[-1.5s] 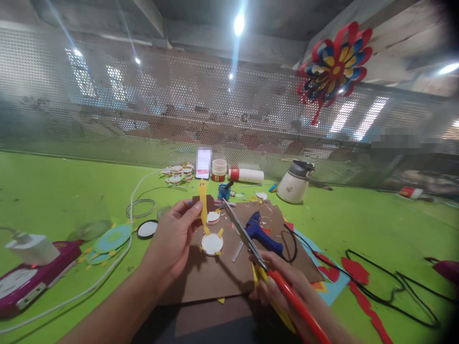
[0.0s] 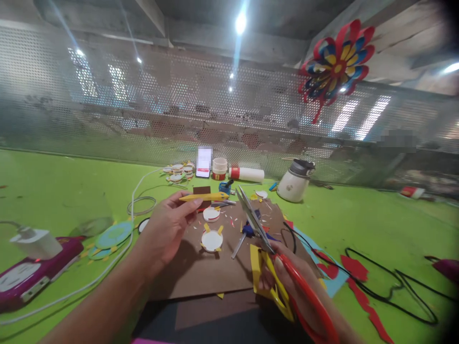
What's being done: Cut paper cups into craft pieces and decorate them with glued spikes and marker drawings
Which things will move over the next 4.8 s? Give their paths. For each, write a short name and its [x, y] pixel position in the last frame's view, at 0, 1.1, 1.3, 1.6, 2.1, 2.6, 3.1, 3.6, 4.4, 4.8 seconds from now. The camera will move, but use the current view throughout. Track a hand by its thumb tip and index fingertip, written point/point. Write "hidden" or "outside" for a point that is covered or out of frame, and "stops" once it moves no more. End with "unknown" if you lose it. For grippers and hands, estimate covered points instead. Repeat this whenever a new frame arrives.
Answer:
red and yellow handled scissors: [273, 253] [265, 277] stops
yellow pointed paper strip: [204, 197] [214, 215] [214, 215] [213, 215] [214, 216] [213, 215] [210, 212] [212, 226] [208, 221] [208, 219]
left hand: [207, 199]/[198, 197] [213, 215]/[201, 216] [214, 216]/[201, 217] [213, 216]/[201, 215] [214, 217]/[202, 215] [215, 217]/[204, 214] [211, 211]/[210, 207] [216, 222]/[216, 222] [215, 216]/[205, 216] [215, 216]/[214, 216]
right hand: [268, 255]/[255, 249] [271, 293]/[242, 269] [270, 293]/[242, 268] [268, 288]/[242, 267] [267, 288]/[243, 262] [266, 288]/[242, 267] [260, 285]/[245, 267] [267, 289]/[245, 271] [262, 285]/[244, 271] [263, 285]/[243, 268]

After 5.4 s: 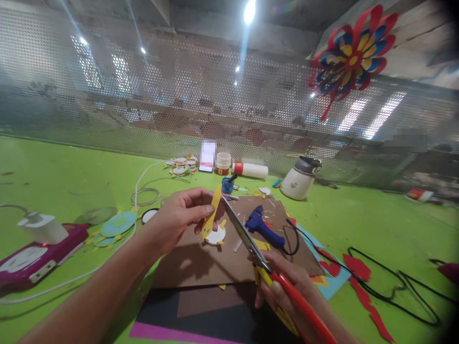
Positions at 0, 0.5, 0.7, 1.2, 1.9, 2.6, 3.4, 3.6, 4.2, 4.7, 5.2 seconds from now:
red and yellow handled scissors: [268, 269] [267, 269] [270, 268] [269, 261] [271, 256] [266, 273] stops
yellow pointed paper strip: [212, 211] [213, 211] [213, 211] [213, 211] [210, 206] [203, 196] [212, 204] stops
left hand: [219, 208]/[219, 207] [221, 208]/[220, 208] [221, 208]/[220, 208] [224, 210]/[219, 209] [217, 213]/[217, 201] [209, 200]/[201, 188] [216, 204]/[210, 178] [214, 204]/[210, 175] [215, 205]/[211, 175] [218, 205]/[213, 176] [220, 205]/[213, 178]
right hand: [265, 276]/[246, 259] [266, 276]/[246, 261] [265, 272]/[246, 260] [267, 263]/[250, 253] [264, 259]/[255, 245] [255, 285]/[247, 264] [257, 283]/[250, 258] [256, 281]/[250, 257] [257, 282]/[249, 259] [261, 281]/[247, 259] [267, 283]/[249, 261]

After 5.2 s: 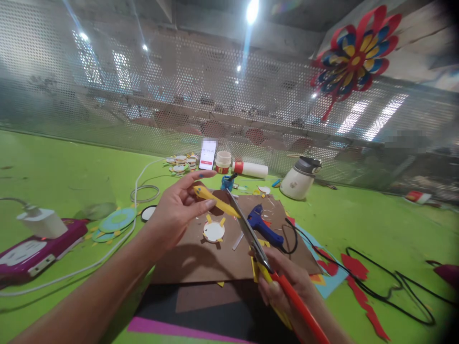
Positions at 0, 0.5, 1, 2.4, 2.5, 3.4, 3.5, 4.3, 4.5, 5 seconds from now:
red and yellow handled scissors: [268, 269] [265, 256] [268, 269] [271, 272] stops
yellow pointed paper strip: [216, 201] [214, 201] [195, 188] [228, 214] [226, 221] [214, 227] [214, 228] [214, 231] [215, 230] [216, 226]
left hand: [220, 202]/[213, 175] [216, 202]/[212, 182] [194, 190]/[191, 180] [206, 205]/[203, 190] [206, 208]/[205, 195] [217, 250]/[228, 227] [214, 248]/[225, 228] [217, 237]/[221, 221] unknown
right hand: [265, 280]/[248, 259] [254, 257]/[252, 246] [272, 274]/[268, 261] [230, 217]/[231, 228] [229, 219]/[231, 232] [209, 233]/[206, 242] [209, 234]/[206, 248] [224, 231]/[226, 233] [225, 231]/[228, 243] [214, 247]/[210, 246]

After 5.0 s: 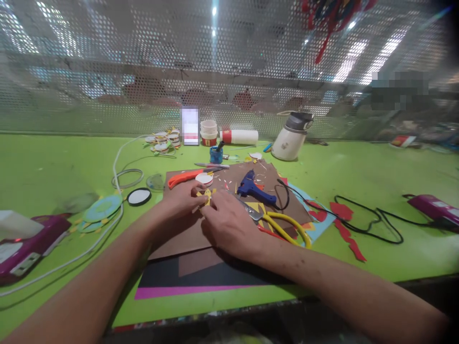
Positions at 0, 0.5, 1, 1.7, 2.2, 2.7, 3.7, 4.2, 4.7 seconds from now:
yellow pointed paper strip: [208, 198] [210, 202] [208, 203] [211, 206] [210, 200] [210, 199] [224, 211] [220, 218] [220, 216]
white paper disc with yellow legs: [208, 201] [211, 204] [209, 204] [211, 207] [211, 201] [212, 202] [223, 216] stops
left hand: [209, 201]/[208, 196] [204, 201]/[208, 198] [205, 201]/[209, 197] [193, 208]/[198, 212] [204, 197]/[203, 199] [219, 201]/[209, 197] [232, 208]/[231, 210] stops
right hand: [208, 217]/[204, 217] [213, 213]/[213, 221] [215, 218]/[212, 225] [216, 203]/[220, 199] [218, 198]/[222, 193] [216, 195]/[222, 195] [227, 191]/[232, 196] [226, 194]/[232, 200] [225, 195]/[231, 200]

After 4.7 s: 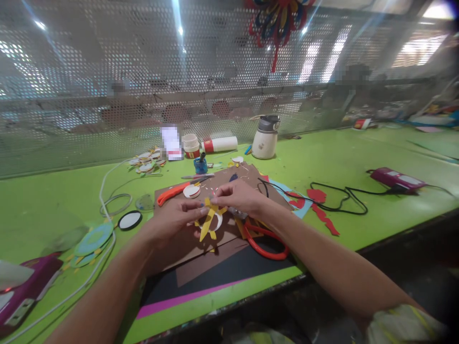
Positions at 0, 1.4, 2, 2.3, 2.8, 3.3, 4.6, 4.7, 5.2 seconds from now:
yellow pointed paper strip: [207, 223] [198, 202] [194, 197] [195, 200] [187, 196] hidden [177, 191] [182, 193] [190, 198]
white paper disc with yellow legs: [212, 222] [198, 206] [196, 201] [197, 203] [188, 197] hidden [179, 191] [184, 194] [192, 201]
white and red paper cup bottom: [191, 191] [191, 191] [191, 191] [191, 191] [191, 191] [191, 191] [203, 185] [207, 184] [209, 193]
left hand: [214, 211]/[215, 215] [205, 201]/[202, 200] [203, 196]/[201, 193] [205, 197]/[203, 195] [191, 194]/[192, 191] unknown
right hand: [209, 202]/[216, 206] [208, 194]/[209, 199] [202, 195]/[207, 206] [203, 198]/[204, 205] [212, 184]/[212, 185] [213, 186]/[213, 183] [211, 185]/[216, 184] [215, 185]/[218, 183] [218, 189]/[221, 191]

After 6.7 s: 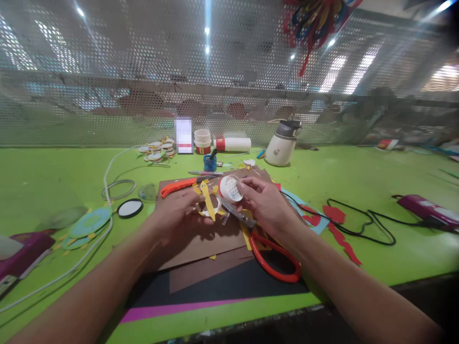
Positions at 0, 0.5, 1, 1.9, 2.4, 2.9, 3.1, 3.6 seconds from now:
yellow pointed paper strip: [208, 200] [209, 190] [211, 188] [223, 202] [215, 186] [215, 185] [214, 186] [211, 189]
white paper disc with yellow legs: [209, 206] [213, 209] [214, 205] [220, 206] [221, 204] [221, 204] [221, 205] [218, 207]
white and red paper cup bottom: [231, 189] [221, 199] [219, 205] [236, 190] [226, 201] [226, 202] [226, 202] [223, 205]
left hand: [211, 199]/[219, 197] [208, 196]/[223, 197] [215, 193]/[228, 199] [219, 201]/[225, 185] [221, 209]/[224, 191] [216, 205]/[223, 191] [218, 203]/[222, 189] [223, 207]/[222, 195]
right hand: [233, 183]/[235, 188] [226, 193]/[228, 193] [224, 197]/[226, 198] [238, 187]/[237, 186] [240, 194]/[231, 195] [239, 195]/[230, 198] [240, 196]/[230, 202] [237, 199]/[229, 203]

